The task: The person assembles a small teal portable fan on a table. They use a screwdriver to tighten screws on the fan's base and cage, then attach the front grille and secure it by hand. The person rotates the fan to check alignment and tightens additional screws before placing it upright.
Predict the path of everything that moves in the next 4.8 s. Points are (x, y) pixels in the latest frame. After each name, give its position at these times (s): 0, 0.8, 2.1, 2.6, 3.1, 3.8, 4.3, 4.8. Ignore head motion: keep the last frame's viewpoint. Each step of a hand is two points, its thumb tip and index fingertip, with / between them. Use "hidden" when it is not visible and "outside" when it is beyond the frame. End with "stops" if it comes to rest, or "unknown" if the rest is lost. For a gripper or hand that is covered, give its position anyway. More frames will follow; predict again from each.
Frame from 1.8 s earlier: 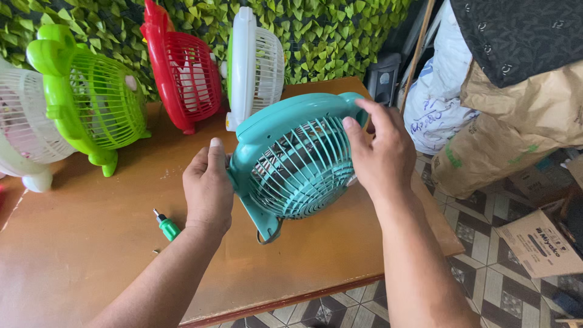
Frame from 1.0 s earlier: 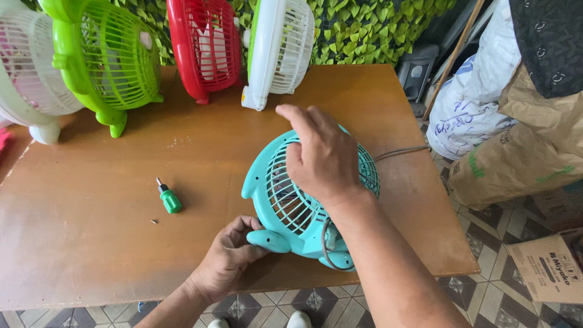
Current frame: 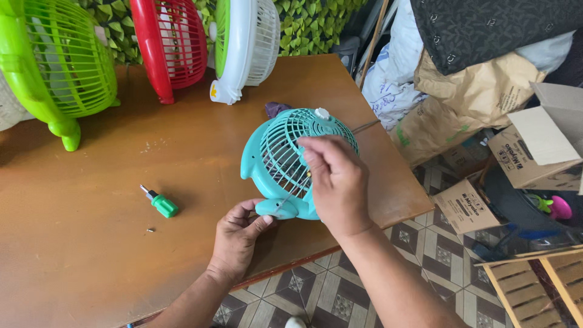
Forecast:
yellow and black screwdriver: (308, 174) (294, 196) (280, 198) (372, 198) (357, 224) (353, 228) (320, 222) (324, 225)
left hand: (270, 219)/(270, 202) (270, 224)/(266, 205) (269, 221)/(266, 204) (251, 211)/(235, 197) (298, 228)/(294, 230) (311, 232)/(300, 247) stops
right hand: (307, 149)/(305, 139) (282, 184)/(287, 165) (288, 195)/(290, 194) (365, 206)/(372, 212) (363, 227)/(366, 226) (361, 232)/(371, 230) (343, 222)/(344, 223) (351, 229)/(348, 230)

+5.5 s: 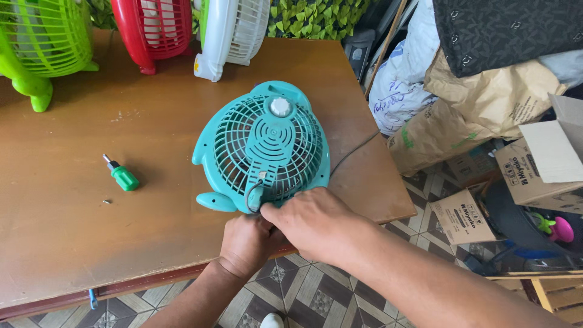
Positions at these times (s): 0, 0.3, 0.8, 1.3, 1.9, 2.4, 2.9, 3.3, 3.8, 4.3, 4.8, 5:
teal portable fan: (264, 149) (260, 148) (268, 151) (276, 151) (282, 124) (289, 127) (274, 147) (283, 141) (286, 141) (284, 143) (278, 142) (277, 141)
yellow and black screwdriver: (289, 217) (291, 218) (304, 201) (300, 202) (285, 115) (276, 126) (337, 172) (310, 219) (312, 219) (312, 224) (327, 207) (328, 197)
left hand: (286, 226)/(277, 227) (284, 234)/(274, 234) (282, 235)/(278, 219) (283, 228)/(276, 219) (288, 189)/(287, 168) (280, 197)/(278, 180) (286, 223)/(291, 204) (287, 215)/(293, 194) (290, 206)/(307, 187) (291, 219)/(295, 207) (276, 220)/(287, 207) (264, 221)/(279, 208)
right hand: (296, 236)/(281, 218) (279, 221)/(286, 214) (291, 210)/(302, 204) (284, 210)/(296, 203) (275, 124)/(286, 134) (265, 131)/(278, 130) (317, 166)/(318, 166) (293, 213)/(302, 196) (296, 207)/(300, 203) (300, 212)/(300, 209) (317, 196)/(324, 184) (314, 190)/(335, 162)

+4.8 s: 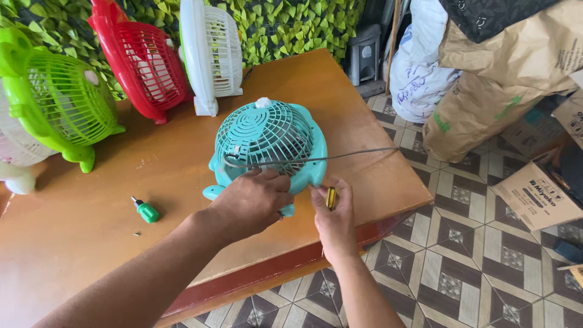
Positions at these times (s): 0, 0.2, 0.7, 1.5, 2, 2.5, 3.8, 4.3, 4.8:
teal portable fan: (268, 150) (262, 149) (259, 153) (254, 147) (258, 147) (248, 147) (269, 159) (266, 157) (261, 157)
yellow and black screwdriver: (331, 200) (323, 189) (318, 195) (314, 196) (318, 187) (332, 167) (336, 139) (334, 140) (322, 145)
left hand: (277, 219)/(285, 206) (266, 222)/(276, 207) (260, 220)/(273, 205) (275, 208)/(292, 190) (279, 196)/(304, 180) (257, 209)/(284, 194) (311, 176)/(302, 127) (312, 172)/(301, 124) (310, 177)/(300, 127)
right hand: (316, 191)/(326, 179) (305, 185)/(325, 156) (301, 190)/(317, 167) (285, 198)/(303, 171) (295, 189)/(304, 165) (324, 166)/(319, 157) (331, 143)/(331, 135) (327, 147)/(329, 137) (314, 151)/(321, 141)

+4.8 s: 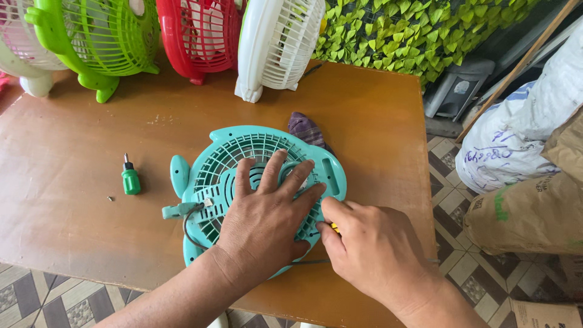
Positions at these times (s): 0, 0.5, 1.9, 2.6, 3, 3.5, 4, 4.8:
teal portable fan: (258, 196) (257, 197) (266, 205) (247, 208) (236, 204) (232, 198) (235, 201) (243, 205)
yellow and black screwdriver: (333, 227) hidden hidden hidden (317, 229) (316, 231) hidden hidden
left hand: (302, 247)/(322, 183) (303, 248)/(323, 182) (311, 239)/(321, 202) (288, 210)/(293, 146) (288, 209)/(290, 147) (289, 211)/(291, 149) (291, 213)/(294, 148) (286, 215)/(291, 149)
right hand: (320, 228)/(334, 220) (327, 234)/(333, 221) (344, 233)/(324, 214) (345, 237)/(346, 233) (339, 236)/(340, 234) (345, 251)/(347, 248) (342, 243)/(339, 238) (317, 222)/(317, 207)

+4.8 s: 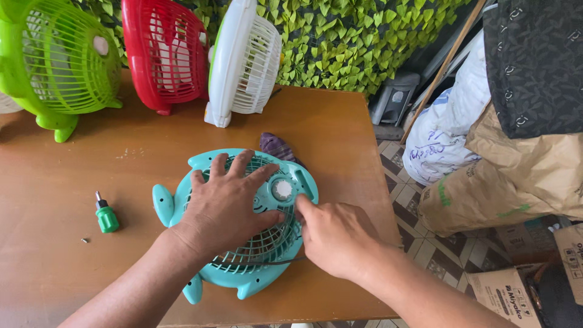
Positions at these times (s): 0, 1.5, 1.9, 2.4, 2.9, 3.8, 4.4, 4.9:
teal portable fan: (239, 220) (258, 209) (245, 209) (246, 207) (245, 201) (284, 209) (284, 209) (278, 219)
yellow and black screwdriver: hidden hidden hidden hidden hidden (267, 181) (269, 173) (243, 179)
left hand: (279, 224)/(275, 163) (336, 237)/(343, 215) (321, 238)/(314, 231) (317, 243)/(311, 227) (318, 248)/(294, 258) (259, 188)/(259, 183) (196, 192)/(204, 179) (195, 192)/(215, 191)
right hand: (307, 227)/(305, 213) (335, 207)/(332, 205) (318, 189)/(313, 191) (319, 196)/(319, 198) (324, 197)/(313, 196) (282, 164)/(265, 170) (259, 159)/(264, 172) (233, 178)/(242, 185)

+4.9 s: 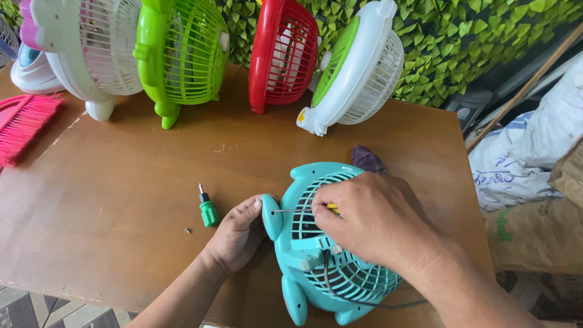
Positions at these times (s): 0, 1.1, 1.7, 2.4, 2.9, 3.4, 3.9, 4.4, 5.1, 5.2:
yellow and black screwdriver: (326, 209) (307, 237) (295, 236) (332, 235) (312, 237) (306, 233) (304, 233) (296, 236) (297, 233) (293, 232)
left hand: (258, 200)/(277, 203) (273, 218)/(289, 212) (273, 222)/(288, 214) (274, 216)/(291, 214) (275, 212)/(291, 210) stops
right hand: (318, 207)/(322, 215) (314, 233)/(313, 248) (304, 229)/(312, 237) (320, 244)/(322, 241) (319, 245)/(318, 253) (319, 253)/(328, 260) (318, 247)/(313, 241) (324, 277)/(321, 257) (323, 266)/(314, 241) (319, 265)/(310, 237)

